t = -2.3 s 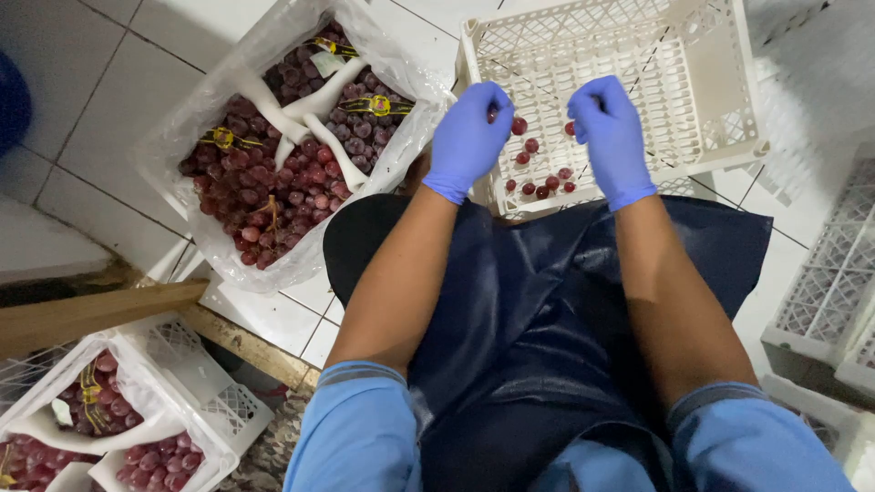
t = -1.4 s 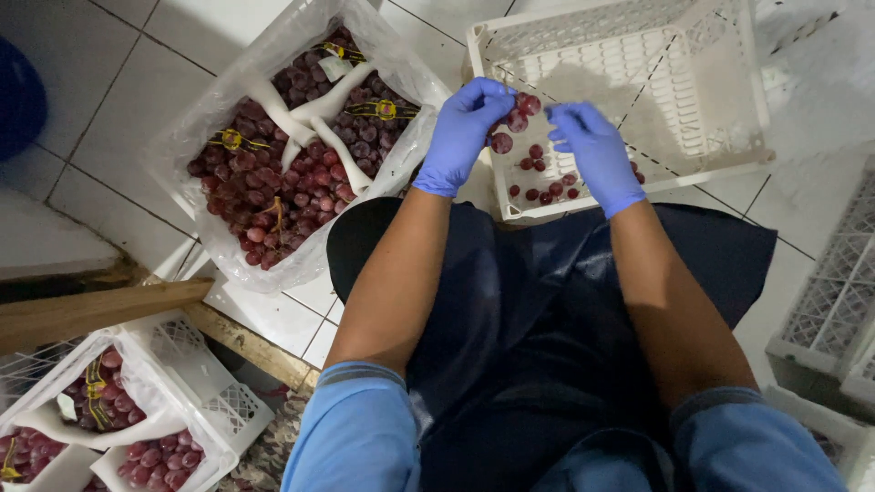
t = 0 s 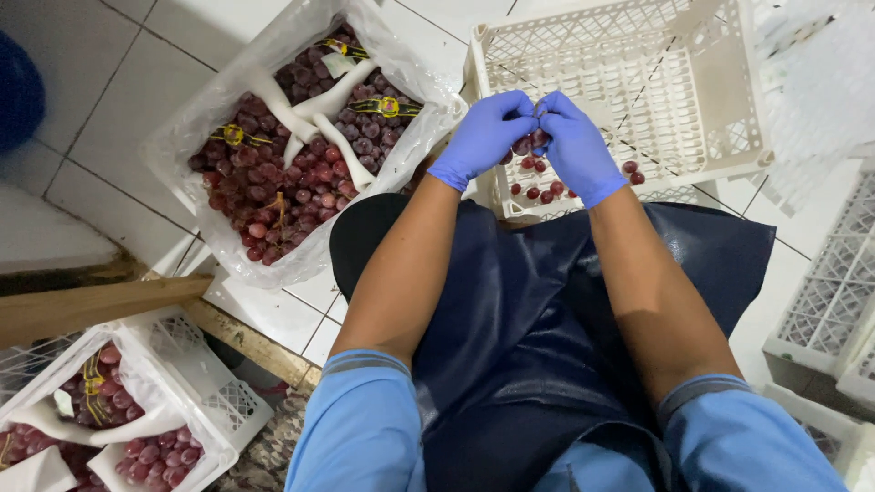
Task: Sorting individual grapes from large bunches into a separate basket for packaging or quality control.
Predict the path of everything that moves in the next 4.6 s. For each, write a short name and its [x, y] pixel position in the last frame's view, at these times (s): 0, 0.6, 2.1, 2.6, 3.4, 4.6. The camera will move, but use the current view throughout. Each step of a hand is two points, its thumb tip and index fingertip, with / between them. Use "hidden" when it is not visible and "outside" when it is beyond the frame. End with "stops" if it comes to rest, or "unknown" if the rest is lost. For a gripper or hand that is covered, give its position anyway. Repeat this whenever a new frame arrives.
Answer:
right hand: [541, 123]/[537, 119] [576, 117]/[584, 112] [552, 133]/[554, 124] [567, 119]/[566, 118] [549, 130]/[552, 132] [547, 124]/[542, 118]

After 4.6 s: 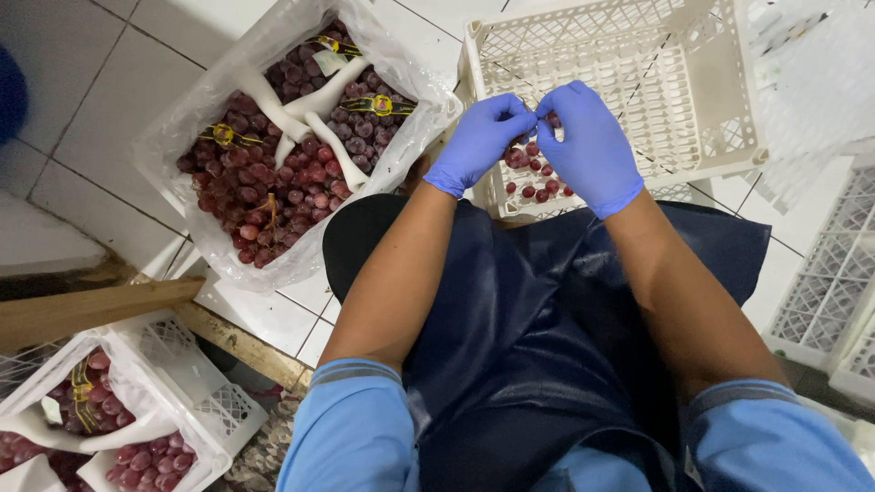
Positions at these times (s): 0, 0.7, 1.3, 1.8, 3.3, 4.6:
small red grape cluster: [521, 150] [506, 143] [504, 123] [521, 120] [518, 118] [518, 127]
left hand: [532, 122]/[526, 131] [522, 110]/[509, 120] [511, 99]/[510, 102] [532, 129]/[533, 102] [528, 127]/[543, 101] [526, 140]/[534, 126]
right hand: [546, 125]/[540, 118] [569, 138]/[566, 144] [514, 136]/[526, 115] [550, 133]/[536, 112] [575, 116]/[580, 118] [546, 146]/[546, 147]

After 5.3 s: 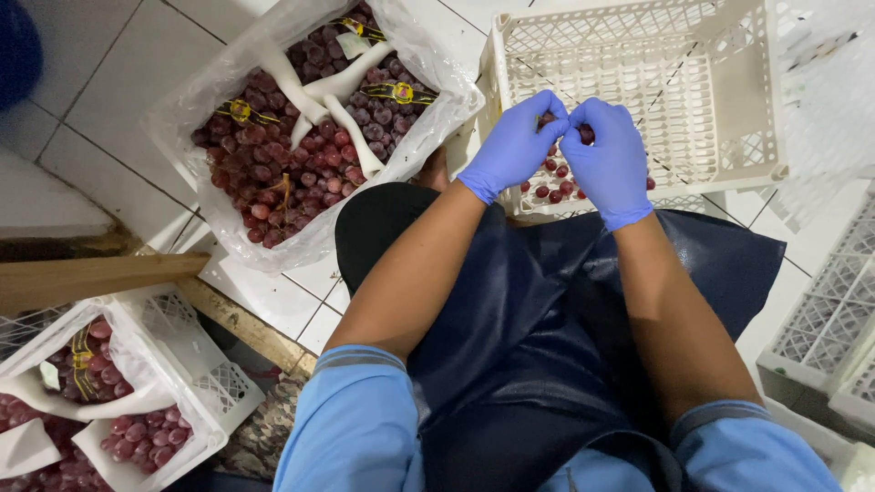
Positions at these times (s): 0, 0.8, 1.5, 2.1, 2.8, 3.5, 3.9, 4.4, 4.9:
small red grape cluster: [548, 123] [532, 117] [540, 111] [540, 118] [535, 107] [528, 98] [530, 92] [537, 90] [533, 107]
left hand: [565, 121]/[561, 127] [540, 94]/[544, 99] [567, 115]/[560, 115] [566, 122]/[558, 125] [552, 111]/[549, 117] [546, 89]/[541, 95] [556, 90]/[551, 85] [561, 89]/[562, 81] [536, 83]/[569, 74]
right hand: [578, 136]/[576, 136] [575, 115]/[567, 110] [568, 124]/[568, 110] [564, 129]/[567, 119] [581, 119]/[582, 117] [539, 113]/[546, 87] [565, 104]/[555, 109] [573, 108]/[574, 108] [588, 104]/[587, 104]

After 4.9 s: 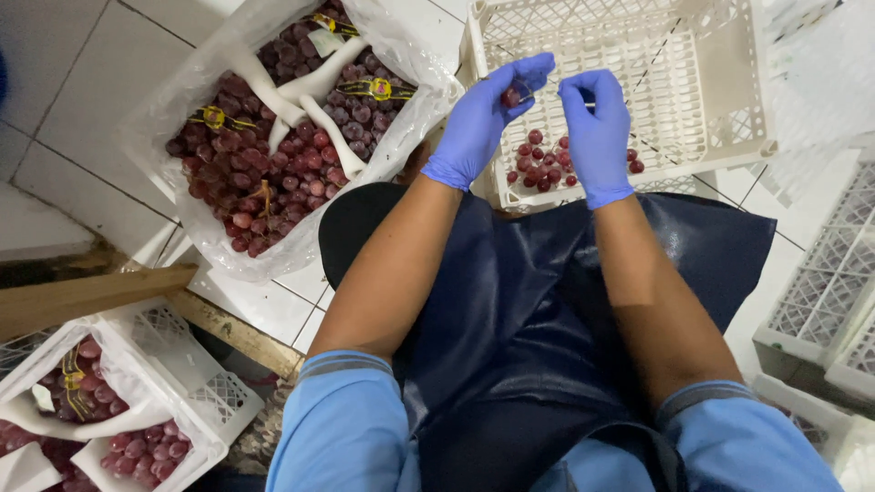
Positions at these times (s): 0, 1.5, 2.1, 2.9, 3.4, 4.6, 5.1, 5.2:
small red grape cluster: [511, 94] [551, 119] [448, 78] hidden hidden hidden hidden hidden
left hand: [513, 69]/[547, 58] [539, 89]/[534, 93] [460, 69]/[452, 74] [414, 66]/[408, 48] [435, 52]/[433, 43] [200, 223]/[214, 223] [255, 221]/[249, 224] [244, 223]/[240, 224]
right hand: [567, 88]/[567, 88] [559, 102]/[565, 93] [568, 120]/[572, 127] [513, 127]/[503, 119] [447, 159]/[449, 197] [524, 143]/[524, 160] [500, 152]/[493, 148] [497, 149]/[489, 150]

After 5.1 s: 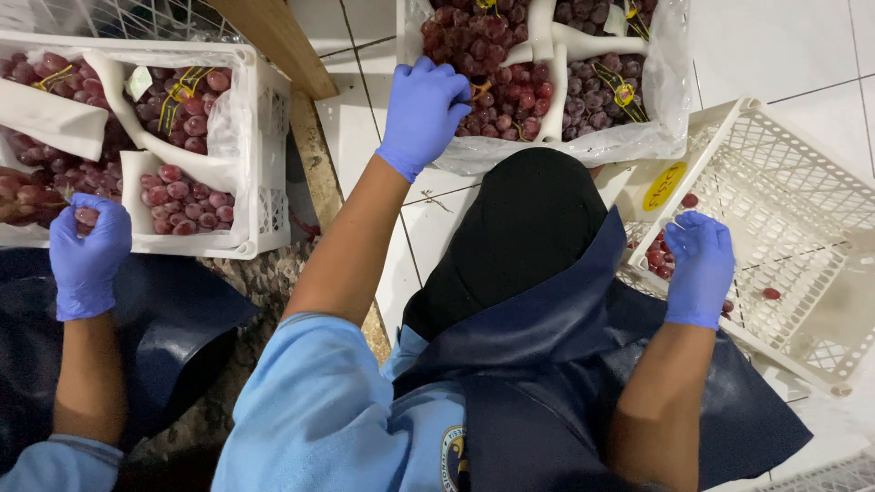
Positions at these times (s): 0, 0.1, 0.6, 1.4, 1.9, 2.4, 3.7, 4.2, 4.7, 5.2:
large red grape bunch: [468, 44] [468, 44] [470, 41] [533, 4] outside outside [565, 68] [562, 79] [557, 83] [565, 84]
left hand: [467, 107]/[464, 105] [465, 101]/[462, 99] [448, 26]/[455, 30] outside outside outside [503, 134]/[495, 127] [504, 120]/[496, 122] [506, 115]/[497, 122] [546, 94]/[543, 72]
right hand: [695, 226]/[693, 218] [698, 222]/[691, 217] [687, 197]/[681, 189] [694, 208]/[688, 203] [703, 212]/[697, 205] [726, 211]/[721, 208] [517, 104]/[522, 108] [517, 107]/[531, 122] [527, 104]/[538, 123] [616, 72]/[604, 64]

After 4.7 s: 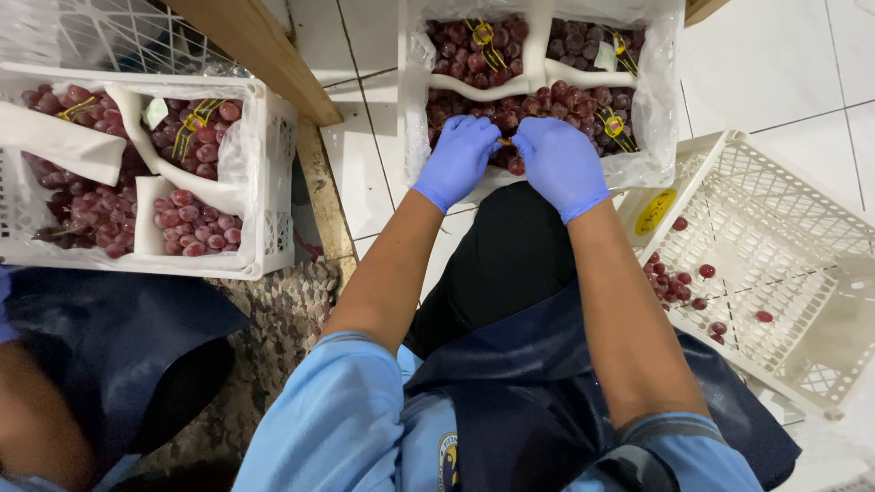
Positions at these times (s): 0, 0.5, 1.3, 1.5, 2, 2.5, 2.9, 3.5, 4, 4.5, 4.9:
large red grape bunch: [550, 111] [557, 113] [552, 131] [544, 132] [575, 127] [577, 125] [578, 116] [587, 114] [581, 123] [548, 128] [548, 128]
left hand: [500, 142]/[491, 148] [535, 125]/[533, 104] [545, 113]/[545, 117] [541, 110]/[539, 112] [563, 132]/[553, 135] [564, 127]/[557, 135] [569, 129]/[556, 129] [559, 133]/[555, 149] [568, 114]/[554, 121] [498, 76]/[502, 77] [487, 68]/[472, 52]
right hand: [519, 133]/[530, 151] [602, 105]/[590, 98] [561, 124]/[563, 114] [551, 128]/[562, 125] [580, 138]/[590, 139] [581, 135]/[580, 137] [587, 132]/[593, 136] [590, 141]/[591, 139] [596, 136]/[603, 135] [602, 142]/[590, 142] [603, 157]/[591, 155]

